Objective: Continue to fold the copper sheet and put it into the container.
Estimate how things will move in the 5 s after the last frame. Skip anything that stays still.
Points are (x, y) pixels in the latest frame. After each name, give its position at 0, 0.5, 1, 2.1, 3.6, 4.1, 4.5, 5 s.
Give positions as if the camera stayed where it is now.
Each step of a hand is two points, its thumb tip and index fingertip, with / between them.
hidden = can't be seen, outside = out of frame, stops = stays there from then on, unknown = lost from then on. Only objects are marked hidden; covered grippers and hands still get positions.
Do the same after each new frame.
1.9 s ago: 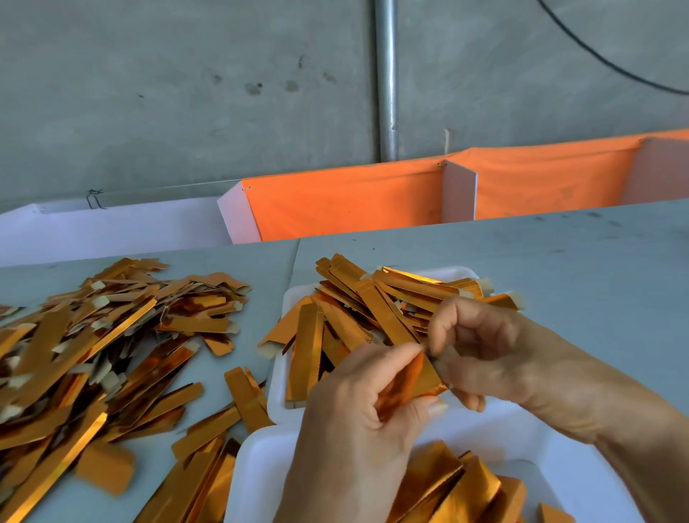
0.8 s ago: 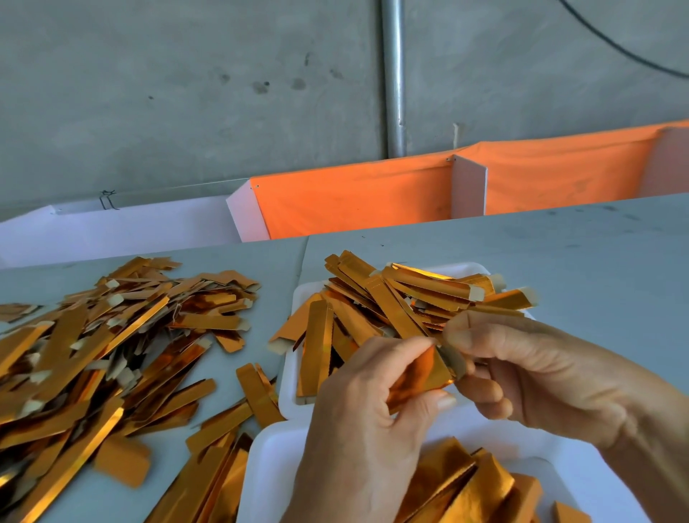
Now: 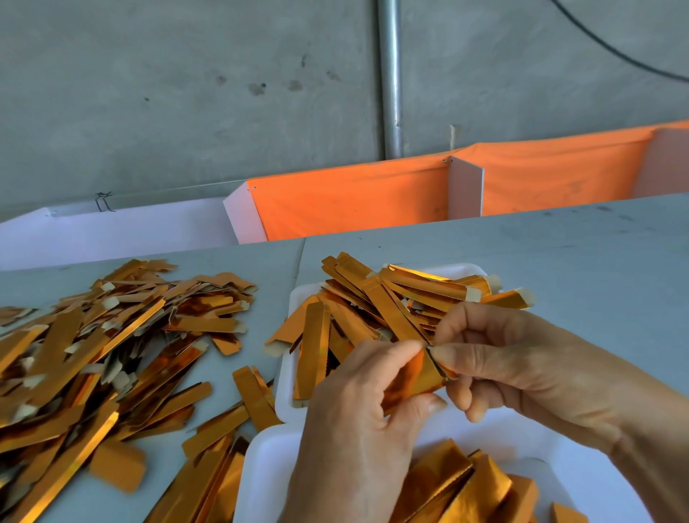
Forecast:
copper foil sheet: (415, 378) (418, 375) (428, 373) (431, 390) (426, 392) (431, 422) hidden hidden
left hand: (444, 399)/(437, 339) (445, 393)/(440, 328) (454, 409)/(447, 323) (480, 425)/(460, 363) (484, 430)/(453, 364) (469, 449)/(440, 401) (465, 436)/(444, 412) (452, 416)/(443, 402)
right hand: (442, 368)/(437, 365) (419, 367)/(423, 355) (435, 349)/(448, 360) (454, 369)/(457, 364) (471, 380)/(450, 364) (446, 323)/(442, 345) (453, 334)/(460, 353) (470, 339)/(468, 341)

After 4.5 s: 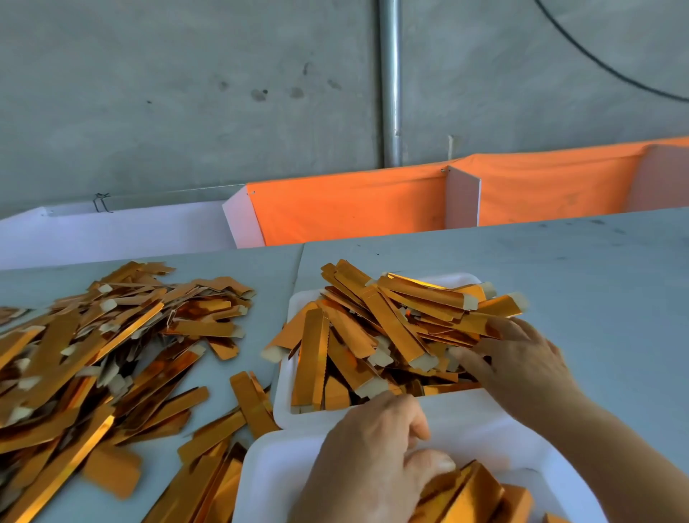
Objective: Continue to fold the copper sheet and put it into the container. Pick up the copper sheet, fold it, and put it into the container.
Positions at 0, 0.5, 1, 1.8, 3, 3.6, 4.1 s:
copper foil sheet: hidden hidden hidden (361, 371) (429, 404) (429, 357) (444, 361)
left hand: (461, 444)/(441, 420) (448, 424)/(440, 410) (446, 419)/(441, 408) (357, 345)/(370, 330) (425, 372)/(446, 366) (444, 372)/(400, 294) (463, 388)/(428, 304)
right hand: (450, 343)/(457, 362) (466, 348)/(464, 350) (457, 342)/(449, 357) (375, 394)/(367, 357) (448, 346)/(440, 358) (438, 351)/(441, 340) (460, 391)/(451, 380)

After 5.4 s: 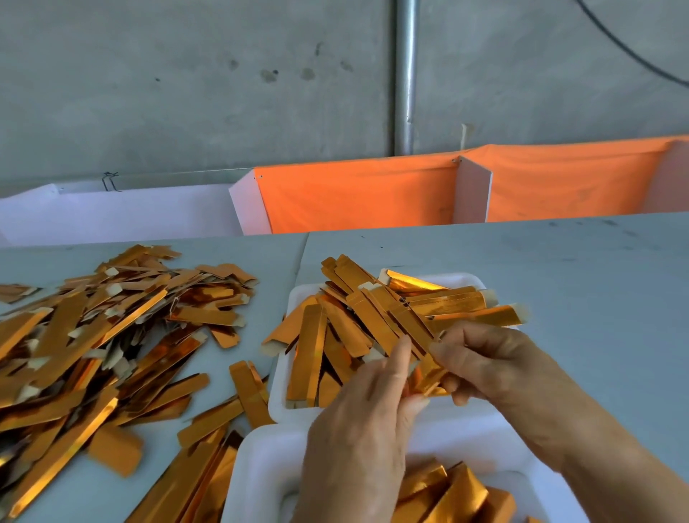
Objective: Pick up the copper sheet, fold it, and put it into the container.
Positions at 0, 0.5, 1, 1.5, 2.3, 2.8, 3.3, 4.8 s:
copper foil sheet: (426, 376) (423, 365) (424, 370) (421, 374) (398, 378) (404, 382) (407, 383) (421, 390)
left hand: (439, 389)/(428, 332) (427, 431)/(407, 351) (448, 425)/(417, 311) (432, 381)/(422, 314) (417, 399)/(410, 366) (422, 398)/(414, 373) (427, 403)/(417, 368) (414, 412)/(427, 371)
right hand: (426, 348)/(440, 379) (450, 342)/(438, 351) (448, 347)/(429, 366) (440, 371)/(434, 361) (432, 374)/(427, 358) (442, 359)/(425, 370) (444, 378)/(433, 373) (437, 388)/(422, 371)

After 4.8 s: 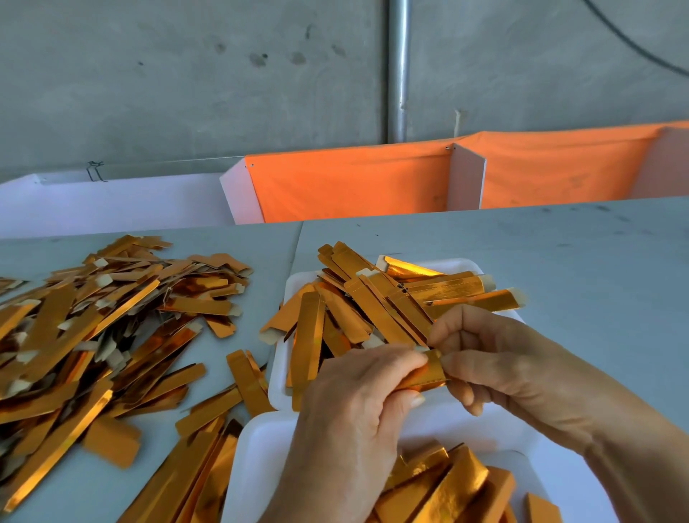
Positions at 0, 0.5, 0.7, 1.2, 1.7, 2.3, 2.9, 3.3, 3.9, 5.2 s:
copper foil sheet: (424, 373) (433, 372) (432, 378) (440, 378) (417, 373) (382, 376) (413, 366) (418, 362) (406, 358) (413, 374)
left hand: (417, 395)/(431, 355) (416, 391)/(437, 346) (426, 396)/(445, 345) (440, 399)/(464, 360) (441, 393)/(439, 316) (405, 364)/(379, 311) (425, 363)/(407, 301) (445, 375)/(417, 303) (431, 362)/(413, 299) (447, 378)/(429, 336)
right hand: (441, 371)/(425, 354) (460, 359)/(432, 347) (447, 360)/(435, 362) (459, 356)/(460, 367) (448, 333)/(383, 379) (375, 473)/(359, 393) (433, 320)/(422, 349) (441, 321)/(425, 328) (408, 357)/(392, 354) (446, 331)/(421, 335)

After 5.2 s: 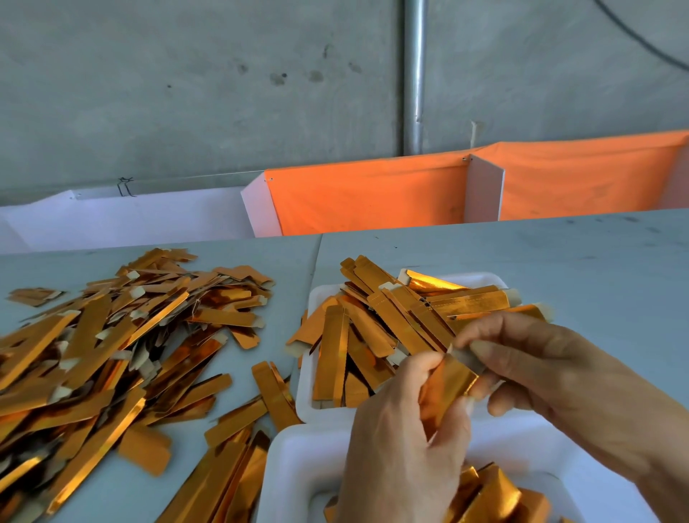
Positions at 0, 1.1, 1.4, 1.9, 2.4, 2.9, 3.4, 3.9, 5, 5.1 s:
copper foil sheet: (444, 390) (435, 395) (441, 402) (442, 400) (447, 406) (449, 406) (460, 405) (458, 409) (464, 421) (463, 422)
left hand: (478, 395)/(459, 352) (472, 408)/(476, 357) (468, 414)/(481, 370) (467, 417)/(457, 370) (473, 419)/(465, 378) (474, 419)/(473, 385) (473, 424)/(474, 387) (491, 434)/(496, 400) (488, 441)/(469, 412) (487, 443)/(465, 419)
right hand: (477, 348)/(452, 351) (484, 391)/(467, 377) (469, 397)/(473, 387) (489, 395)/(455, 375) (472, 396)/(467, 389) (469, 385)/(461, 381) (479, 408)/(466, 388) (497, 379)/(468, 377) (458, 394)/(454, 406) (453, 384)/(450, 396)

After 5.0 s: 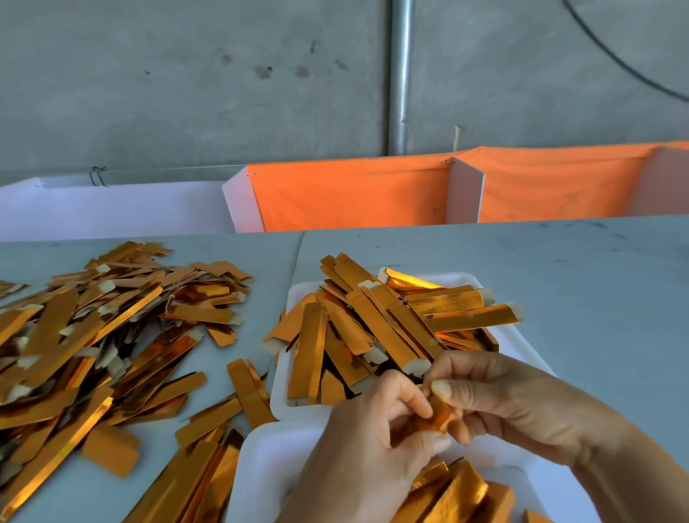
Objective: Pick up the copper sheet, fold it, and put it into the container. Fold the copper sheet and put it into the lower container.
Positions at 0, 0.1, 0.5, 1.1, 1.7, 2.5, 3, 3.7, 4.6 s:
copper foil sheet: (433, 416) (432, 417) (423, 488) stops
copper foil sheet: hidden hidden hidden (418, 366) (420, 358) (426, 360) (422, 366) (411, 382) (417, 381)
left hand: (456, 436)/(440, 408) (455, 437)/(436, 415) (416, 391)/(410, 398) (411, 386)/(412, 394) (409, 427)/(406, 348) (423, 367)/(448, 375) (426, 373)/(410, 314) (438, 392)/(399, 323) (439, 387)/(429, 359)
right hand: (430, 391)/(426, 402) (425, 381)/(422, 392) (411, 365)/(404, 375) (427, 353)/(423, 363) (403, 374)/(402, 342) (467, 360)/(436, 343) (459, 361)/(434, 349) (418, 375)/(416, 364) (421, 383)/(420, 376)

